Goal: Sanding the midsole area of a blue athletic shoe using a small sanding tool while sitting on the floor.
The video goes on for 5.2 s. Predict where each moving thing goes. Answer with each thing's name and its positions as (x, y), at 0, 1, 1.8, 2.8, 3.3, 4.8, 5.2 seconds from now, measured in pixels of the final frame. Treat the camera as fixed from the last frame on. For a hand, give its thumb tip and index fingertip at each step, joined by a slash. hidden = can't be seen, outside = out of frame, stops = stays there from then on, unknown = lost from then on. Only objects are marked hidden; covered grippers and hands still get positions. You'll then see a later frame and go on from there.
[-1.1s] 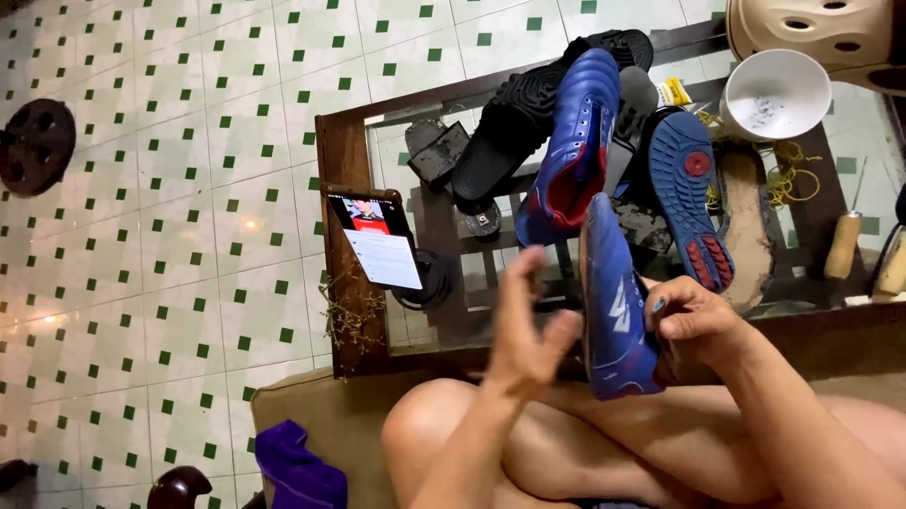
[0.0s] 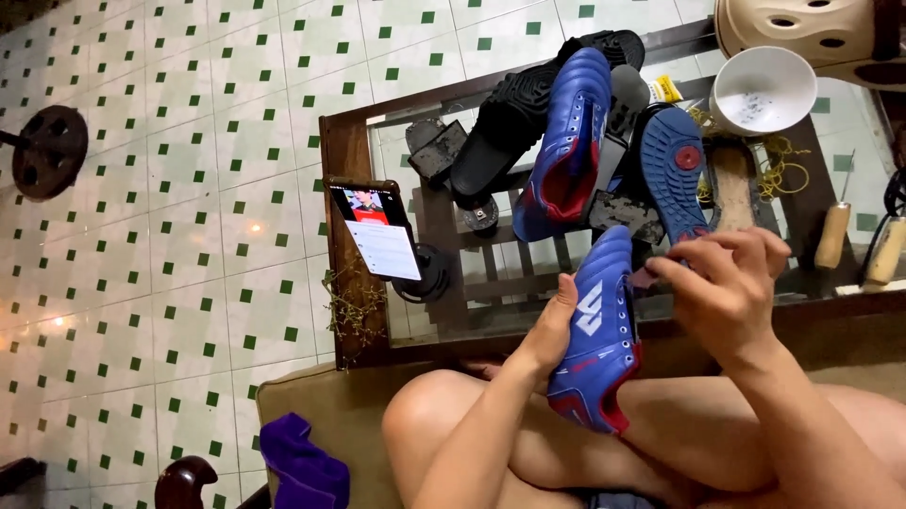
blue athletic shoe with white logo: (599, 331) (598, 328) (597, 329) (602, 329) (594, 329) (579, 318) (580, 322)
small dark sanding piece: (644, 277) (637, 281) (653, 258) (647, 274) (648, 262) (633, 280) (630, 277)
left hand: (563, 275)/(607, 276) (573, 268)/(596, 307) (572, 271)/(587, 314) (572, 269)/(604, 298) (564, 272)/(598, 293) (538, 260)/(581, 285) (539, 275)/(574, 294)
right hand: (658, 256)/(649, 265) (652, 257)/(644, 260) (667, 250)/(658, 246) (661, 257)/(653, 257) (676, 260)/(655, 253) (653, 271)/(639, 268) (651, 271)/(634, 265)

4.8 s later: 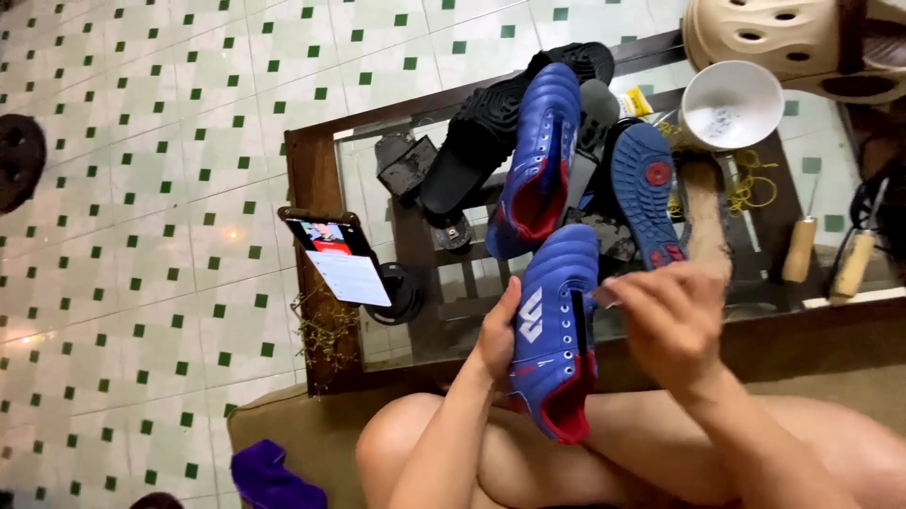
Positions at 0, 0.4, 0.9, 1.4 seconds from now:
blue athletic shoe with white logo: (553, 331) (556, 333) (567, 345) (572, 325)
left hand: (511, 274)/(555, 298) (515, 286)/(550, 304) (528, 282)/(559, 275) (365, 266)/(319, 242)
right hand: (622, 286)/(609, 283) (620, 287)/(604, 280) (611, 310)/(609, 315) (608, 285)/(606, 289)

